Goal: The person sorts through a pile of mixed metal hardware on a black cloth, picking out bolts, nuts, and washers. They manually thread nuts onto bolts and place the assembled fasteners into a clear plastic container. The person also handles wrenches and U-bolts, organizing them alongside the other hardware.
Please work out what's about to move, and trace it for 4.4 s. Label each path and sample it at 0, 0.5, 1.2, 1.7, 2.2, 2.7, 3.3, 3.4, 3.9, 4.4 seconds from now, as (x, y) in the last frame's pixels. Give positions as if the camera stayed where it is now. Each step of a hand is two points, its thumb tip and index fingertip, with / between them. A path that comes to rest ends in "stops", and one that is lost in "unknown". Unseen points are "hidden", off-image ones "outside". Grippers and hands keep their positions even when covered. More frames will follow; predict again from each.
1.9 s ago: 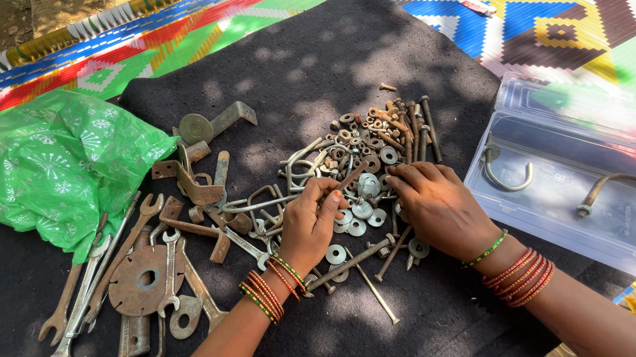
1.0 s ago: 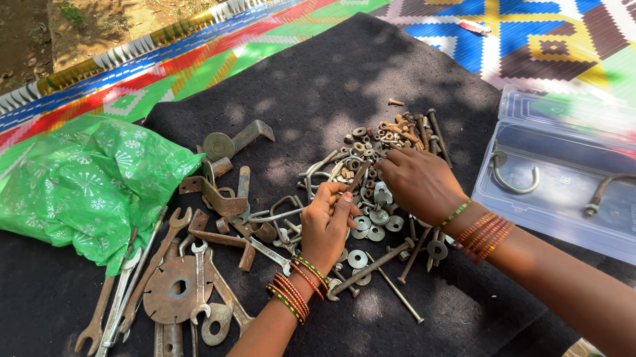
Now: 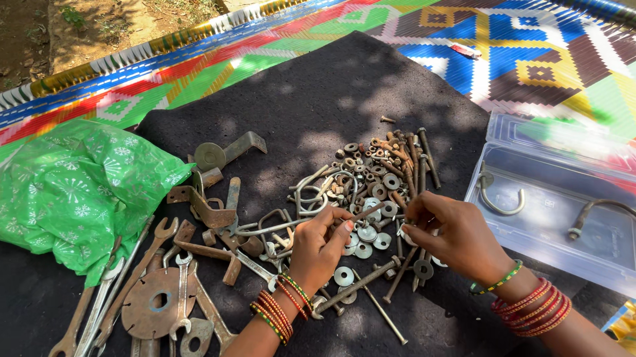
long rusty bolt: (365, 213) (377, 222) (378, 227) (375, 224) stops
left hand: (349, 222)/(352, 220) (357, 230)/(361, 227) stops
right hand: (407, 231)/(413, 219) (402, 225)/(397, 210) (401, 217)/(399, 235) (400, 214)/(396, 224) (401, 215)/(391, 216) (399, 227)/(393, 212) (399, 227)/(392, 208) (400, 228)/(395, 210) (399, 225)/(393, 211) (395, 232)/(393, 208)

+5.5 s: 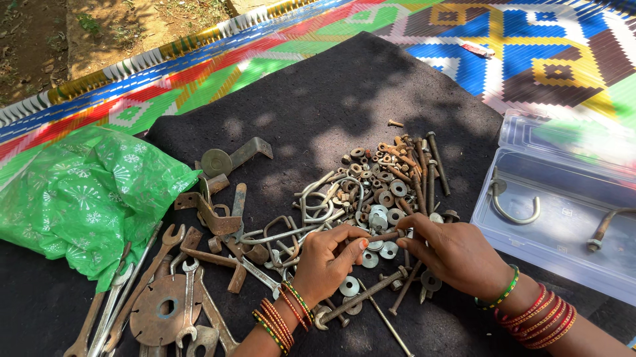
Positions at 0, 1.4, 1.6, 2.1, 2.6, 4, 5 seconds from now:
left hand: (365, 241)/(370, 240) (365, 241)/(369, 241) (366, 243)/(370, 242) (366, 242)/(371, 241) (365, 244)/(371, 244) (374, 251)/(374, 243) (378, 256)/(378, 246)
right hand: (402, 246)/(400, 224) (400, 247)/(398, 224) (397, 252)/(397, 222) (399, 249)/(396, 226) (394, 251)/(397, 224) (405, 246)/(414, 249) (401, 246)/(404, 240)

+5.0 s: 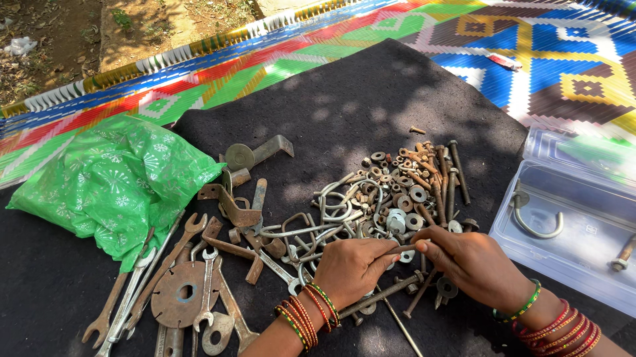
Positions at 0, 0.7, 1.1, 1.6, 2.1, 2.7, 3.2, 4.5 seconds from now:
long rusty bolt: (400, 249) (402, 248) (404, 253) (402, 253) (403, 238) (496, 243) (599, 266) outside
small hex nut: (418, 246) (422, 244) (427, 249) (420, 252) (424, 234) (530, 241) (619, 280) outside
left hand: (397, 258)/(397, 248) (399, 258)/(398, 250) (401, 260)/(399, 249) (401, 260)/(399, 249) (388, 249)/(389, 239) (448, 250)/(446, 235) (570, 261)/(570, 263) (591, 224)/(565, 214)
right hand: (421, 250)/(423, 244) (421, 251)/(425, 243) (420, 261)/(421, 242) (421, 254)/(427, 251) (438, 248)/(436, 240) (377, 274)/(369, 260) (368, 290)/(358, 273) (427, 257)/(421, 243)

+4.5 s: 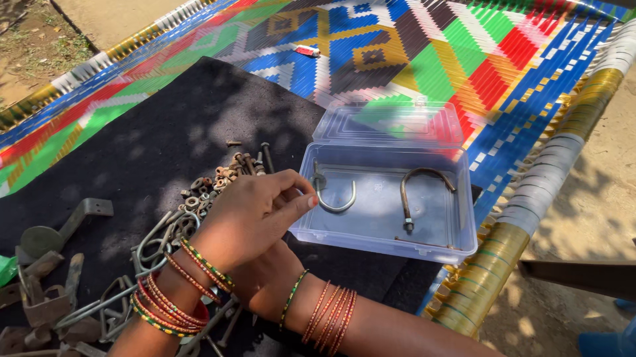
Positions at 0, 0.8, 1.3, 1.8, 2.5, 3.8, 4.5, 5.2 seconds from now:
small silver screw: hidden hidden hidden (206, 279) (191, 293) (193, 298) (197, 300) (202, 302)
tiny metal nut: hidden hidden hidden hidden (208, 284) (204, 290) (204, 293) (207, 303)
left hand: (311, 202)/(307, 196) (206, 279)/(191, 264) (209, 274)/(187, 243) (198, 290)/(203, 270) (197, 299)/(190, 283) (194, 302)/(186, 292) (199, 301)/(196, 302) (212, 311)/(214, 298)
right hand: (233, 273)/(228, 261) (246, 271)/(239, 246) (267, 270)/(230, 258) (240, 275)/(215, 271) (214, 294)/(209, 278) (207, 298)/(208, 286) (213, 307)/(203, 286) (213, 315)/(207, 297)

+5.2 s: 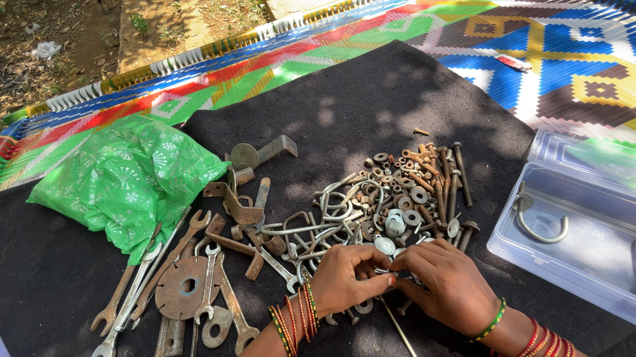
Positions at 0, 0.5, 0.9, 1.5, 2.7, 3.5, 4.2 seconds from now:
small silver screw: (384, 271) (390, 270) (385, 273) (390, 262) (392, 259) (391, 261) (392, 264)
tiny metal nut: (395, 274) (398, 271) (394, 274) (397, 268) stops
left hand: (392, 283)/(385, 270) (392, 277)/(390, 267) (388, 281)/(382, 276) (384, 267)/(379, 276) (368, 255)/(378, 255) (376, 254)/(384, 253) (382, 266)/(387, 258)
right hand: (396, 287)/(398, 269) (399, 284)/(401, 266) (398, 287)/(396, 270) (403, 282)/(403, 265) stops

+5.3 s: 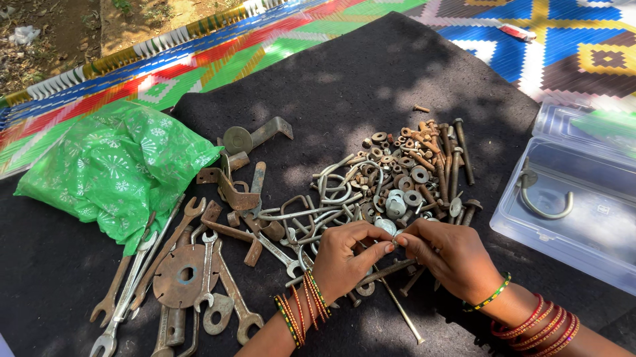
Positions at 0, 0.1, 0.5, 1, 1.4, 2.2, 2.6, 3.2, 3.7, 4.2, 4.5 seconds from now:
small silver screw: (391, 243) (393, 244) (390, 243) (390, 245) (391, 255) (392, 249) (392, 247) (386, 239) (381, 233) (376, 227) (378, 237)
tiny metal nut: (396, 240) (397, 240) (395, 241) (396, 247) (395, 254) hidden hidden hidden hidden hidden hidden
left hand: (390, 248)/(390, 244) (390, 247)/(390, 243) (391, 248)/(392, 243) (391, 249)/(392, 241) (388, 257)/(389, 252) (401, 272)/(393, 265) (400, 253)/(395, 239) (381, 238)/(385, 234) (379, 235)/(383, 232) (382, 238)/(373, 228) (385, 242)/(375, 237)
right hand: (402, 244)/(406, 242) (402, 243)/(404, 245) (401, 240)/(402, 246) (395, 256)/(406, 258) (391, 266)/(411, 258) (400, 260)/(406, 250) (400, 253)/(401, 242) (413, 244)/(408, 225) (497, 176)/(498, 166) (429, 224)/(432, 214) (452, 205)/(450, 193)

